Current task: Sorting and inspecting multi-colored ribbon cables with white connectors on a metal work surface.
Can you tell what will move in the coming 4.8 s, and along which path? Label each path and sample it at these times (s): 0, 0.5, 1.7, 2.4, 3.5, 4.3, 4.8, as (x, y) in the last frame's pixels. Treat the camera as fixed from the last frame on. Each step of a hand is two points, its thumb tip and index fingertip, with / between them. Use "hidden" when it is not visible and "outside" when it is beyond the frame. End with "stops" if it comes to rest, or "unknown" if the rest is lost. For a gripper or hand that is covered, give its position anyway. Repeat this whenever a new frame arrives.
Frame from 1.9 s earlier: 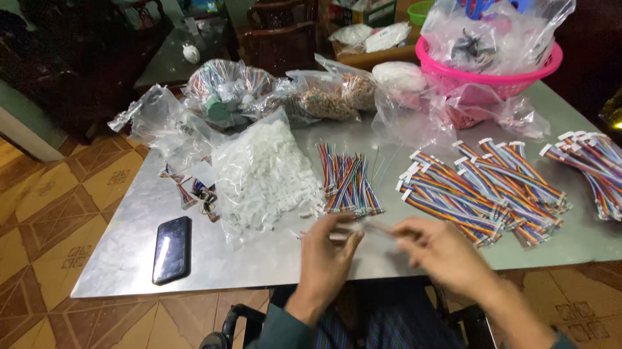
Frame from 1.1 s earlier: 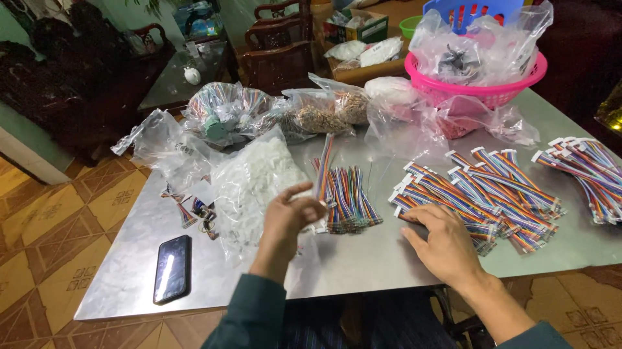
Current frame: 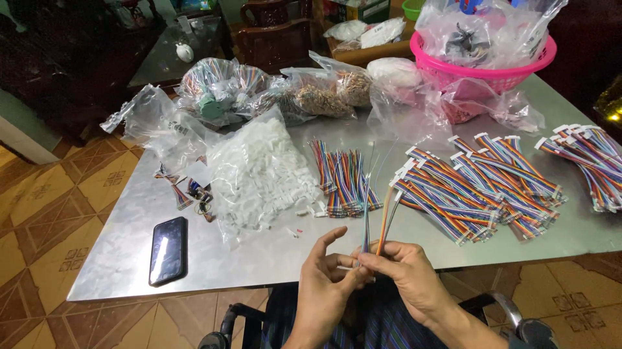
rainbow ribbon cable: (374, 228) (387, 250) (387, 300) (392, 272) (385, 260) stops
left hand: (367, 268)/(347, 231) (372, 295)/(356, 249) (364, 259)/(356, 261) (336, 247)/(320, 234) (343, 239)/(347, 235) (352, 246)/(355, 238) (351, 252)/(353, 243)
right hand: (362, 257)/(356, 254) (372, 244)/(373, 242) (359, 273)/(377, 279) (366, 251)/(367, 253) (364, 251)/(360, 253) (367, 251)/(379, 266) (364, 255)/(370, 268)

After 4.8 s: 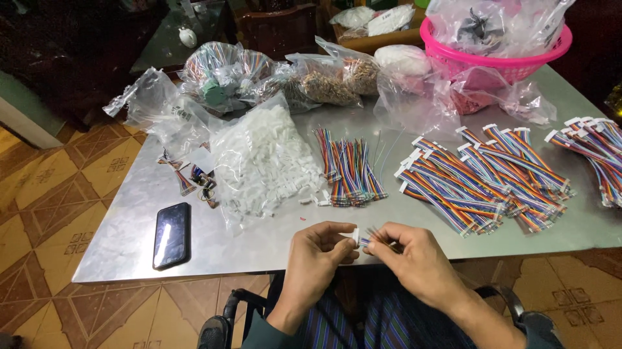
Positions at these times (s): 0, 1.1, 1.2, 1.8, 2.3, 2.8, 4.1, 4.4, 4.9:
rainbow ribbon cable: (391, 252) (385, 253) (385, 252) (384, 257) (383, 258) (387, 272) (388, 275) (386, 279) (387, 281)
left hand: (355, 240)/(358, 231) (358, 237)/(361, 230) (357, 236)/(362, 231) (357, 235)/(360, 248) (354, 235)/(350, 252) (351, 233)/(348, 248) (348, 231)/(351, 245) (357, 242)/(358, 230) (358, 244)/(358, 235)
right hand: (368, 244)/(374, 256) (364, 245)/(367, 254) (366, 243)/(371, 254) (364, 244)/(363, 252) stops

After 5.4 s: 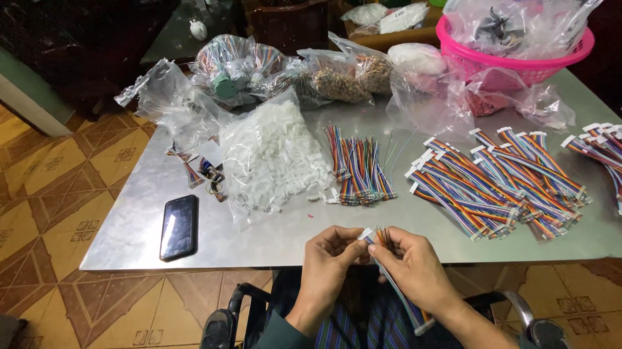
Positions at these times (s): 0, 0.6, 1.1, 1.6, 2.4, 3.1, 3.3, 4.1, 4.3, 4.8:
rainbow ribbon cable: (397, 281) (394, 273) (397, 260) (378, 233) (389, 276) (404, 278) (407, 280) (406, 292) stops
small white connector: (365, 234) (365, 231) (387, 207) (366, 171) (368, 220) (351, 242) (355, 242) (368, 240) stops
left hand: (366, 240)/(365, 236) (358, 229)/(359, 248) (383, 257)/(386, 246) (392, 271)/(385, 281) (380, 246)/(363, 221) (370, 240)/(371, 240) (367, 243)/(361, 242) (365, 237)/(370, 234) (364, 237)/(370, 234) (373, 246)/(374, 236)
right hand: (371, 247)/(369, 253) (370, 242)/(369, 254) (384, 223)/(383, 228) (378, 259)/(384, 268) (381, 242)/(387, 252) (389, 234)/(390, 241) (393, 232)/(392, 238) (381, 245)/(379, 252) (381, 244)/(379, 252) (384, 243)/(385, 250)

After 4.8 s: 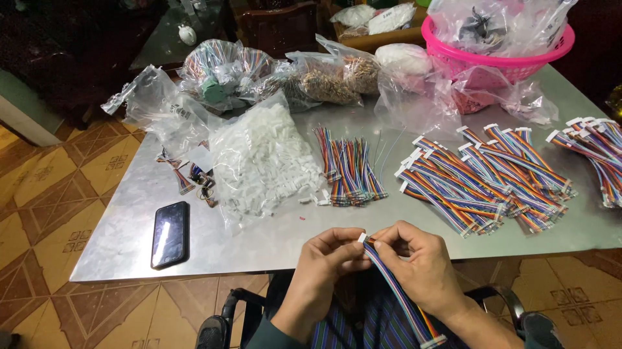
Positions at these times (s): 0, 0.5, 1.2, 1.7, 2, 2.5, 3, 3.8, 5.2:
rainbow ribbon cable: (400, 289) (398, 287) (401, 285) (401, 286) (399, 287) (432, 193) (434, 206) stops
rainbow ribbon cable: hidden hidden hidden hidden hidden hidden (345, 165) (350, 159) (374, 234)
small white connector: (363, 238) (362, 237) (362, 235) (363, 235) (364, 235) (404, 176) stops
left hand: (364, 246)/(365, 237) (366, 244)/(363, 236) (364, 241)/(363, 233) (365, 241)/(364, 235) (367, 241)/(363, 236) (367, 187)/(338, 190) (351, 188)/(335, 185) (329, 176)/(338, 152) (363, 263)/(348, 216)
right hand: (375, 243)/(376, 249) (374, 245)/(375, 252) (371, 242)/(371, 250) (372, 240)/(374, 251) (370, 240)/(374, 253) (412, 196)/(419, 176) (390, 216)/(391, 203) (349, 230)/(351, 187) (357, 253)/(353, 250)

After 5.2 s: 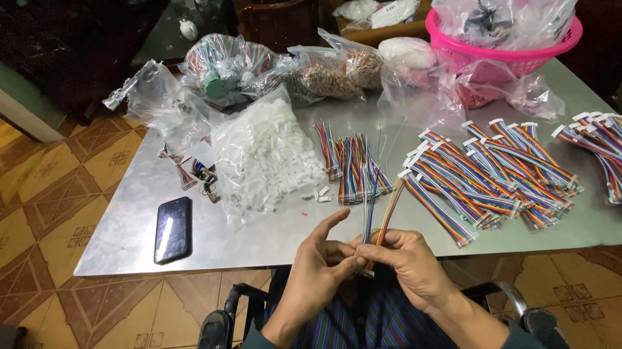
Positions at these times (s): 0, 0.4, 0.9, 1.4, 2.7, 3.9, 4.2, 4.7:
rainbow ribbon cable: (376, 229) (378, 232) (376, 256) (367, 252) (376, 234) stops
left hand: (365, 257)/(350, 211) (360, 264)/(347, 213) (366, 297)/(360, 247) (351, 222)/(349, 226) (350, 220)/(345, 232) (339, 217)/(344, 213) (344, 218)/(348, 215) (345, 218)/(349, 215)
right hand: (359, 248)/(355, 244) (357, 246)/(354, 246) (366, 225)/(370, 227) (351, 233)/(361, 234) (356, 229)/(357, 232) (362, 227)/(361, 233) (359, 229)/(357, 234) (360, 229)/(364, 238)

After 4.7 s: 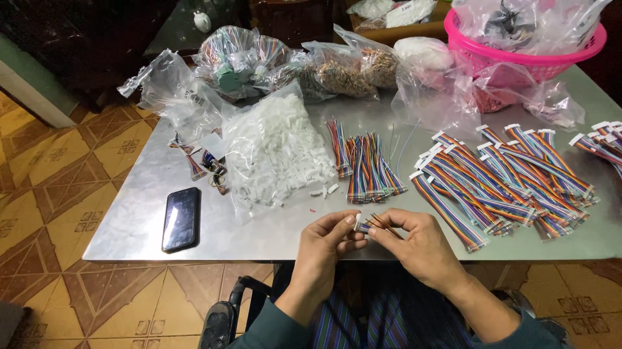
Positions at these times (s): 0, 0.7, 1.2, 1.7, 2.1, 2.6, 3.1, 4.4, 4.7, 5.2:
rainbow ribbon cable: (389, 236) (392, 236) (397, 243) (389, 237) (389, 237) (385, 234) (381, 239) (367, 229) (381, 254) (385, 285)
small white connector: (357, 222) (360, 222) (363, 225) (358, 222) (361, 220) (359, 221) (362, 220) (354, 173) (372, 201) (341, 237)
left hand: (354, 218)/(359, 215) (357, 221)/(360, 215) (361, 228)/(365, 218) (358, 226)/(360, 218) (360, 225)/(362, 217) (353, 216)/(360, 224) (358, 220)/(359, 235) (385, 268)/(384, 277) (401, 301)/(398, 309) (371, 231)/(365, 233)
right hand: (369, 229)/(372, 239) (372, 229)/(377, 243) (374, 234)/(375, 242) (371, 228)/(368, 230) (368, 229)/(373, 239) (366, 233)/(374, 243) (363, 233)/(358, 240) (369, 249)/(371, 253) (381, 220)/(383, 225) (363, 241)/(372, 251)

